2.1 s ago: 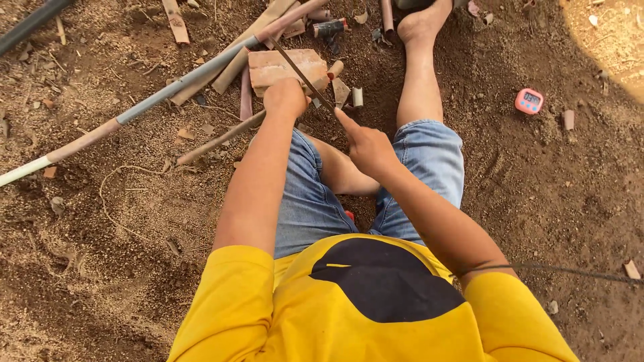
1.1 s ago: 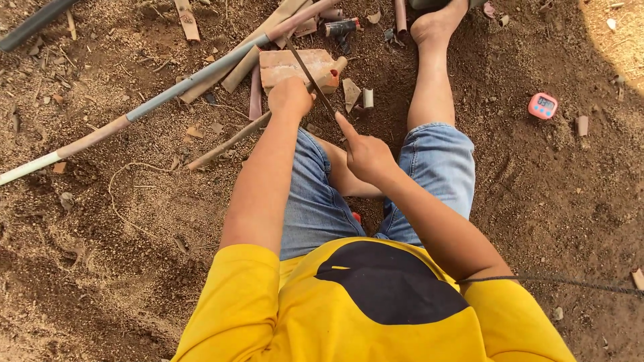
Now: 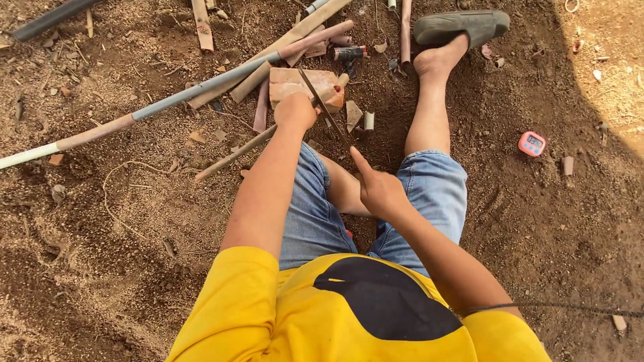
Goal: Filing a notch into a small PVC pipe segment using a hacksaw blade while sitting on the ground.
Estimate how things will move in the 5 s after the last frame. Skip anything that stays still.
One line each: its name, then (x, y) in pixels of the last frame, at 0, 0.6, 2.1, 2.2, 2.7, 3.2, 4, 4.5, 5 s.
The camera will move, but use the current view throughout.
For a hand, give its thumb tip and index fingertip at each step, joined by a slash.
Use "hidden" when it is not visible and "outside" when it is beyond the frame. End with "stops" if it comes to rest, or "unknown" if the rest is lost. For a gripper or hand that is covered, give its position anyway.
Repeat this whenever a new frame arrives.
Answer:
hacksaw blade: (328, 115) (332, 103) (340, 130) (339, 129) (337, 125) (331, 128) (335, 130) (332, 116) (340, 136)
right hand: (365, 177)/(354, 149) (363, 160)/(354, 132) (371, 196)/(365, 167) (368, 198)/(363, 167) (372, 172)/(364, 160) (364, 173)/(354, 162) (368, 180)/(357, 170) (360, 158)/(351, 148) (375, 184)/(364, 173)

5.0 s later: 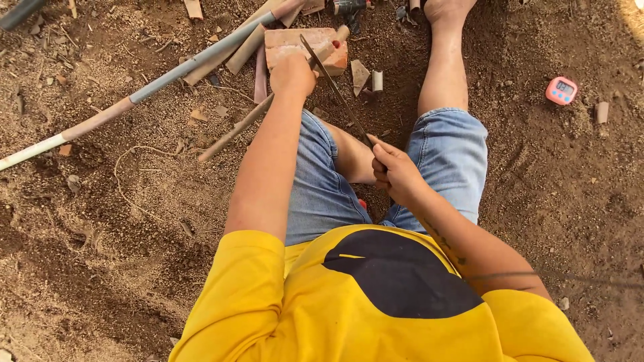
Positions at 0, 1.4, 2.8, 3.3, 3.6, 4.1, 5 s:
right hand: (378, 147)/(367, 136) (372, 137)/(361, 129) (378, 137)/(366, 134) (371, 141)/(359, 132) (378, 142)/(366, 133) (367, 132)/(359, 122) (373, 140)/(366, 130)

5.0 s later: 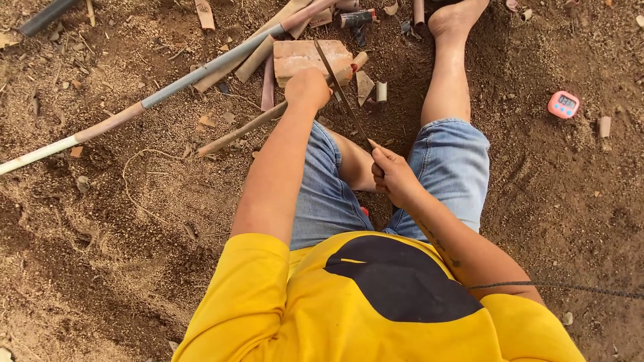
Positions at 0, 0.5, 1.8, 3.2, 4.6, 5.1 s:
hacksaw blade: (347, 104) (336, 89) (337, 92) (338, 94) (342, 110) (334, 96)
thin brownish PVC pipe: (282, 107) (277, 107) (276, 107) (268, 109) (276, 107) (276, 109)
right hand: (376, 148)/(369, 138) (365, 128)/(357, 118) (366, 131)/(356, 139) (363, 142)/(355, 151) (367, 156)/(361, 164) (359, 134)/(355, 143)

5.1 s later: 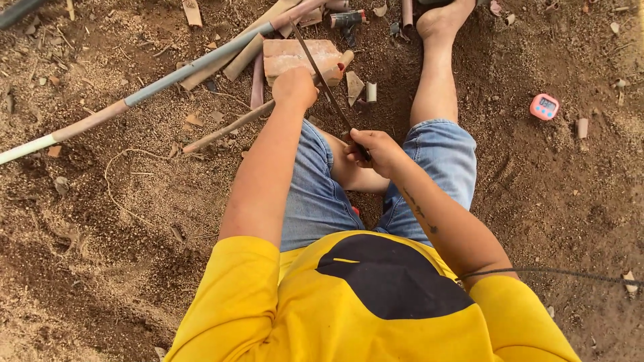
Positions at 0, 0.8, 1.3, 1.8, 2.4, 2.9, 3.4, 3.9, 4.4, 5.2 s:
hacksaw blade: (328, 93) (332, 105) (328, 96) (337, 107) (342, 113) (342, 117) (332, 100) (331, 91) (346, 117) (334, 99)
right hand: (353, 131)/(350, 140) (361, 152)/(352, 160) (355, 134)/(345, 143) (368, 151)/(357, 159) (374, 157)/(363, 164) (374, 164)/(363, 170) (359, 140)/(349, 149) (358, 133)/(347, 142) (376, 164)/(365, 170) (364, 140)/(354, 149)

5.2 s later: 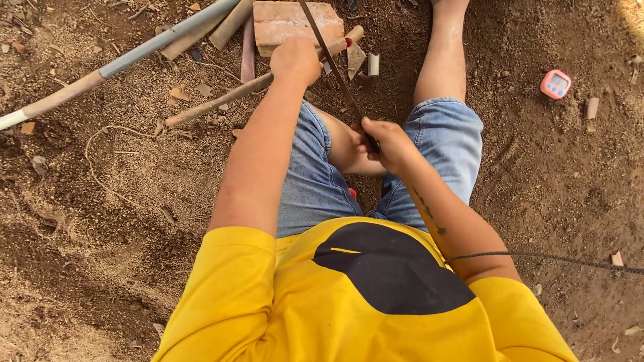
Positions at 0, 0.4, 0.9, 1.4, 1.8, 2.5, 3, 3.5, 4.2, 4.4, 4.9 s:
hacksaw blade: (337, 73) (344, 93) (329, 64) (337, 80) (346, 98) (344, 95) (341, 82) (326, 53) (328, 58) (331, 64) (327, 49)
left hand: (316, 65)/(306, 62) (310, 65)/(307, 62) (313, 67)/(305, 62) (314, 66)/(304, 61) (312, 64)/(302, 61) (310, 66)/(302, 62) (306, 61)/(300, 57) (302, 58)/(299, 57) (311, 59)/(301, 56) stops
right hand: (367, 121)/(355, 129) (375, 147)/(362, 153) (359, 112)/(348, 122) (369, 129)/(357, 137) (375, 148)/(362, 155) (374, 146)/(361, 152) (374, 132)/(361, 140) (363, 121)/(354, 86) (349, 123)/(353, 96) (364, 131)/(361, 110) (361, 118)/(356, 83)

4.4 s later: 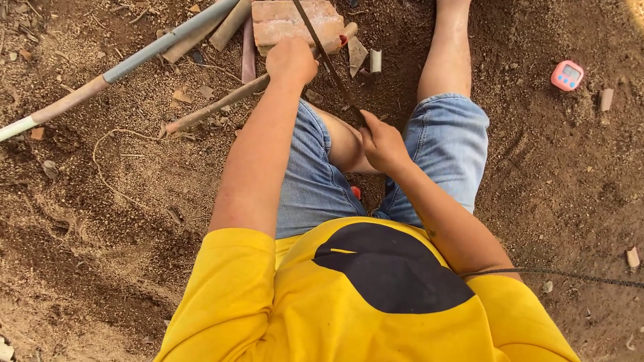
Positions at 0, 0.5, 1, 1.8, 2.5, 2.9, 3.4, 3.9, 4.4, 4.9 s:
hacksaw blade: (330, 66) (325, 52) (324, 43) (334, 51) (338, 52) (342, 56) (350, 76) (337, 45) (342, 34) (354, 59)
thin brownish PVC pipe: (262, 81) (263, 81) (264, 78) (270, 78) (273, 74) (270, 71) (273, 72) (275, 72) (282, 68) (282, 69)
left hand: (310, 64)/(303, 61) (312, 60)/(304, 59) (314, 62)/(307, 57) (322, 53)/(311, 55) (321, 51)/(313, 52) (322, 52)/(313, 50) (319, 49)/(313, 49) (325, 48)/(315, 48) (332, 47)/(321, 44) (330, 46)/(321, 45)
right hand: (364, 132)/(361, 112) (360, 119)/(355, 84) (360, 111)/(351, 76) (371, 116)/(361, 85) (376, 124)/(366, 93) (381, 125)/(371, 94) (387, 149)/(377, 117) (377, 116)/(367, 83) (379, 101)/(368, 69) (388, 127)/(380, 95)

